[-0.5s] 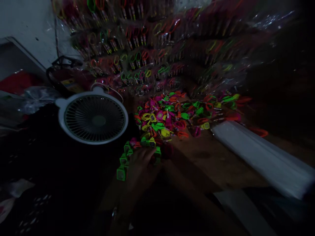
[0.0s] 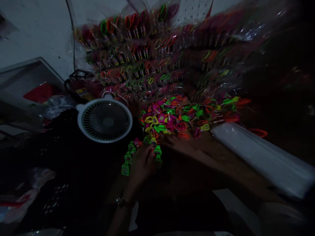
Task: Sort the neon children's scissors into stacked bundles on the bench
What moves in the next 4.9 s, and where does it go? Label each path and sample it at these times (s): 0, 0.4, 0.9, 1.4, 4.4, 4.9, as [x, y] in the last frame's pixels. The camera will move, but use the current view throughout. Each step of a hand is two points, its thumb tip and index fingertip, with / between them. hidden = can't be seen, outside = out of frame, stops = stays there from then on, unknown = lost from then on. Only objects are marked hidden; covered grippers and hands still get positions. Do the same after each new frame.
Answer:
left hand: [152, 154]/[155, 146] [153, 153]/[155, 147] [154, 154]/[154, 147] [160, 166]/[159, 148] [156, 151]/[166, 141] [158, 148]/[163, 138]

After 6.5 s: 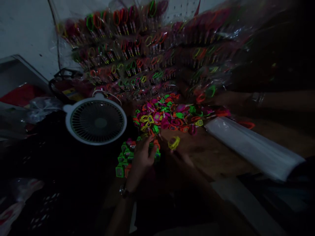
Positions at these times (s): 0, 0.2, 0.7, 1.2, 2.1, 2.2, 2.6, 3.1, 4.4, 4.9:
yellow plastic toy piece: [174, 144] [166, 166] [157, 166] [153, 160] [153, 160] [153, 160] hidden hidden hidden hidden
green plastic toy piece: [156, 129] [156, 129] [156, 129] [156, 129] [156, 129] [156, 129] [158, 130] [172, 164] [156, 177] [156, 177]
left hand: [155, 147]/[153, 136] [155, 148]/[153, 137] [157, 158]/[153, 143] [155, 163]/[157, 151] [160, 164]/[153, 143] [159, 162]/[153, 142] [157, 157]/[154, 142] [157, 157]/[153, 142] [163, 162]/[157, 145] [162, 177]/[157, 153]
right hand: [169, 154]/[167, 152] [160, 171]/[159, 168] [156, 173]/[152, 175] [158, 171]/[154, 170] unknown

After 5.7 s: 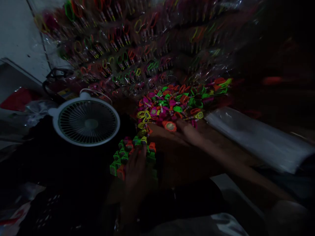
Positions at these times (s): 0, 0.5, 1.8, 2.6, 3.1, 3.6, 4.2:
orange plastic toy piece: [170, 127] [166, 143] [157, 149] [154, 148] [155, 148] [155, 148] [152, 148]
left hand: [150, 163]/[146, 146] [146, 149]/[148, 136] [150, 153]/[151, 137] [149, 154]/[151, 136] [150, 151]/[149, 136] stops
right hand: [172, 132]/[170, 128] [157, 154]/[157, 150] [155, 155]/[153, 157] [158, 153]/[156, 150] [159, 154]/[158, 150] [157, 151]/[158, 151] [156, 151]/[156, 152]

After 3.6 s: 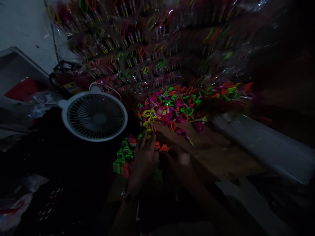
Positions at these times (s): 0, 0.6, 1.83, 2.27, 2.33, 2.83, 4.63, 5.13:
orange plastic toy piece: [164, 148] [161, 148] [163, 142] [163, 142] [163, 142] [163, 142] hidden hidden
orange plastic toy piece: hidden hidden hidden hidden hidden hidden [172, 123] [170, 132]
left hand: [154, 150]/[155, 135] [155, 149]/[158, 134] [156, 151]/[157, 141] [166, 158]/[165, 145] [165, 158]/[165, 146] [165, 157]/[163, 152] [156, 145]/[166, 135] [155, 146]/[166, 138]
right hand: [164, 151]/[165, 151] [163, 151]/[162, 152] [166, 159]/[159, 159] [157, 160]/[158, 155] [157, 160]/[158, 155] [161, 154]/[161, 150] [159, 147]/[157, 145] [176, 131]/[171, 127]

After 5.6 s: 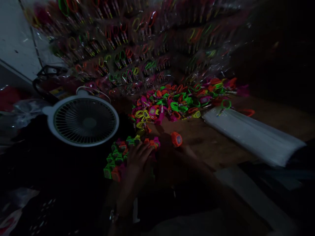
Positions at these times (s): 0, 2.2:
orange plastic toy piece: [177, 139] [154, 154]
left hand: [149, 157]/[154, 147] [156, 161]/[155, 148]
right hand: [172, 148]/[169, 143] [165, 130]/[167, 132]

